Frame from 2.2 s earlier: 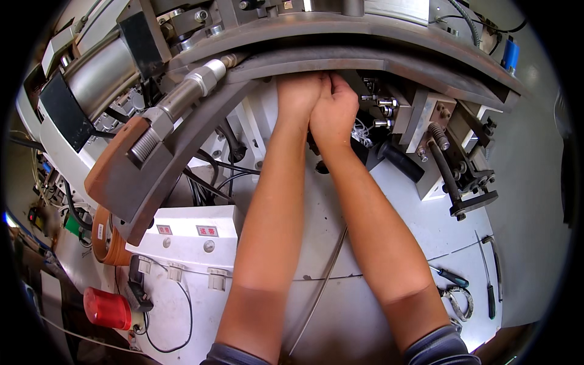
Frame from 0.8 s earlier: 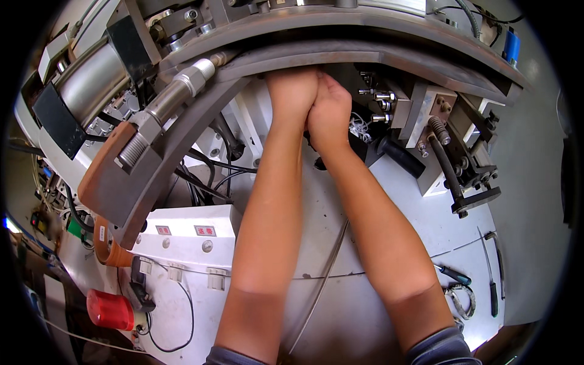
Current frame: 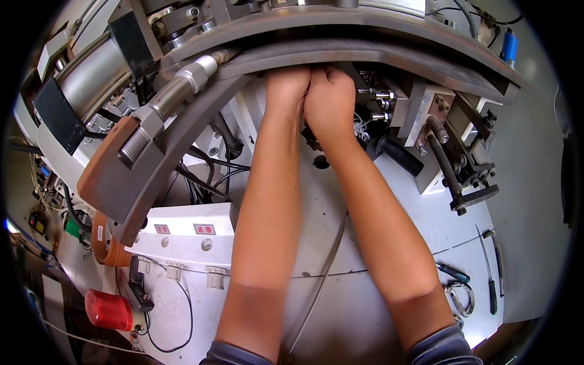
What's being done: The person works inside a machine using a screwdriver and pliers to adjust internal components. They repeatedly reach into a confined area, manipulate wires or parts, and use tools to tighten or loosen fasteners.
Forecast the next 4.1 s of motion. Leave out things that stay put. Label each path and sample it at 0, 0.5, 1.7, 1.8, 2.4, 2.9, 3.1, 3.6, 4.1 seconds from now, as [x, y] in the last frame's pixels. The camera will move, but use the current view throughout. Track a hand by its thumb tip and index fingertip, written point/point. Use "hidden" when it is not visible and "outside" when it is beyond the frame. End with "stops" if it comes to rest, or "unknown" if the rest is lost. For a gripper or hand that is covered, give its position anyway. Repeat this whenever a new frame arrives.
small green and orange screwdriver: hidden hidden [313, 89] [315, 90] [319, 74] [323, 79] stops
left hand: [303, 49]/[303, 46] [315, 60]/[317, 60] [325, 52]/[323, 55] [324, 50]/[321, 51] [318, 57]/[314, 62] [320, 59]/[322, 65] [321, 53]/[316, 53] [318, 50]/[320, 50] [315, 54]/[314, 54]
right hand: [315, 66]/[310, 71] [308, 64]/[302, 64] [320, 75]/[313, 78] [321, 74]/[313, 77] [319, 73]/[311, 77] [332, 69]/[318, 82] [328, 72]/[317, 78] [328, 67]/[319, 73] [323, 69]/[317, 72]

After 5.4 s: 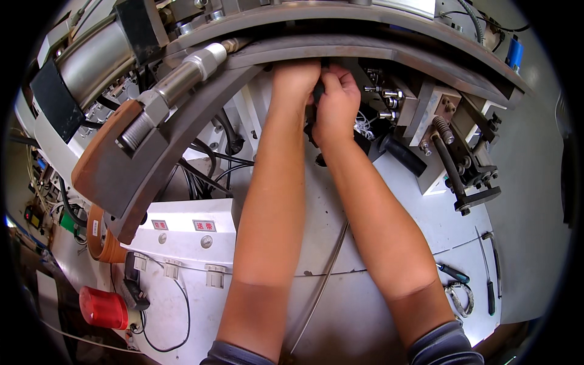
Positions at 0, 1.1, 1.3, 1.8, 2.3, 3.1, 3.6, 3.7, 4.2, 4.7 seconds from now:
small green and orange screwdriver: [319, 87] hidden hidden hidden hidden hidden [272, 143] [270, 143] [309, 105] [301, 85]
left hand: [315, 48]/[319, 58] [335, 57]/[330, 60] [334, 56]/[328, 62] [341, 66]/[339, 71] [323, 65]/[323, 62] [343, 101]/[338, 95] [341, 106]/[345, 104] [342, 102]/[344, 102] [326, 60]/[322, 62] [294, 45]/[312, 63]
right hand: [329, 69]/[322, 68] [278, 115]/[287, 114] [272, 118]/[282, 114] [284, 105]/[283, 111] [273, 112]/[285, 105] unknown

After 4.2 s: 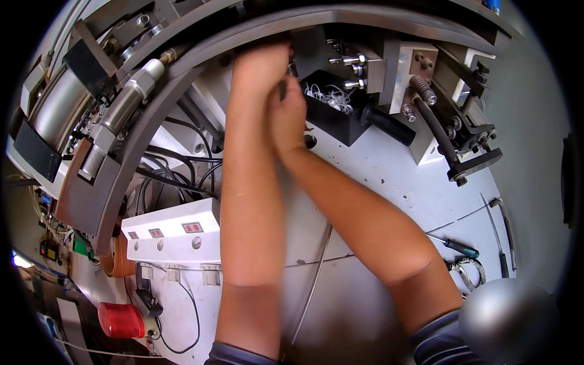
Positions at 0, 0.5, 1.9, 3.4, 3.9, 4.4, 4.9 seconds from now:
small green and orange screwdriver: [284, 89] [270, 71] [274, 54] [294, 54] [287, 71] [285, 56] [291, 60]
left hand: [294, 39]/[292, 43] [257, 32]/[280, 46] [263, 23]/[274, 31] [294, 36]/[283, 28] [290, 39]/[280, 31] [283, 33]/[276, 28] [286, 32]/[275, 28]
right hand: [274, 79]/[277, 76] [266, 49]/[261, 60] [275, 33]/[272, 41] [290, 56]/[285, 63] [287, 58]/[286, 60] [280, 59]/[283, 59] [287, 53]/[288, 64]

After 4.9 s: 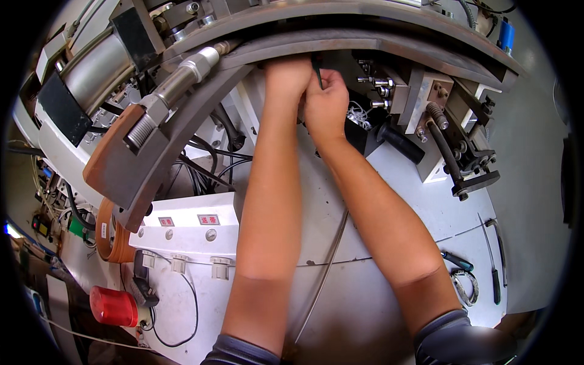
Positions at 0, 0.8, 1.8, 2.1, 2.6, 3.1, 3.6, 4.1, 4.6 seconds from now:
small green and orange screwdriver: [318, 73] [319, 67] [318, 66] [321, 78] [321, 75] hidden hidden hidden [338, 265]
small white scrap: hidden hidden hidden hidden hidden hidden hidden [347, 176] [361, 258]
left hand: [315, 46]/[305, 40] [321, 48]/[314, 45] [318, 50]/[310, 44] [315, 48]/[306, 41] [318, 47]/[304, 38] [312, 49]/[312, 49] [324, 60]/[322, 56] [315, 218]/[330, 183] [317, 278]/[335, 256]
right hand: [316, 66]/[314, 77] [326, 60]/[317, 70] [319, 70]/[315, 83] [316, 68]/[316, 80] [316, 65]/[321, 69] [301, 76]/[309, 77] [305, 93]/[295, 94] [318, 82]/[309, 93] [307, 101]/[305, 111]

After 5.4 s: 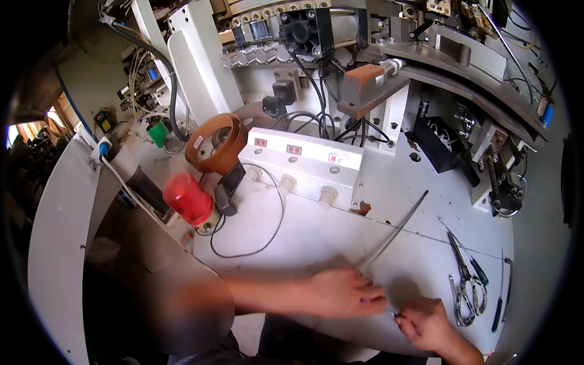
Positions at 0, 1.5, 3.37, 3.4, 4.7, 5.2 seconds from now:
small green and orange screwdriver: [387, 308] [369, 246] [429, 99] [429, 94] [431, 179] [448, 210]
long yellow and black screwdriver: [374, 258] [374, 258] [374, 258] [374, 258] [374, 258] [382, 236]
left hand: [364, 309]/[369, 302] [357, 251]/[355, 248] [429, 104]/[430, 107] [429, 97]/[429, 100] [445, 162]/[435, 165] [413, 207]/[414, 164]
right hand: [398, 324]/[404, 324] [453, 152]/[454, 145] [434, 103]/[415, 109] [434, 103]/[416, 108] [362, 265]/[369, 257] [393, 217]/[394, 213]

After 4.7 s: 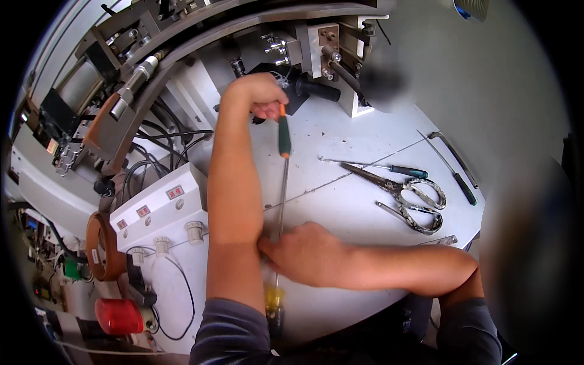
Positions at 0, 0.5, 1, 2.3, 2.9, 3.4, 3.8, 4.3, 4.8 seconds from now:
small green and orange screwdriver: [284, 128] [314, 149] [314, 149] [314, 149] [314, 149] hidden hidden hidden hidden
long yellow and black screwdriver: [281, 233] [271, 226] [197, 133] [421, 75] [315, 5] outside outside [354, 3] outside
left hand: [285, 102]/[277, 113] [260, 187]/[232, 142] [226, 229]/[181, 156] [326, 10]/[355, 27] outside/[319, 5] outside outside outside/[350, 11] outside/[345, 20]
right hand: [276, 263]/[277, 249] [256, 207]/[254, 202] [200, 89]/[205, 77] [494, 166]/[487, 115] [402, 39]/[363, 12] [396, 32]/[353, 8] [401, 29]/[357, 6] [403, 21]/outside [394, 25]/[348, 3]

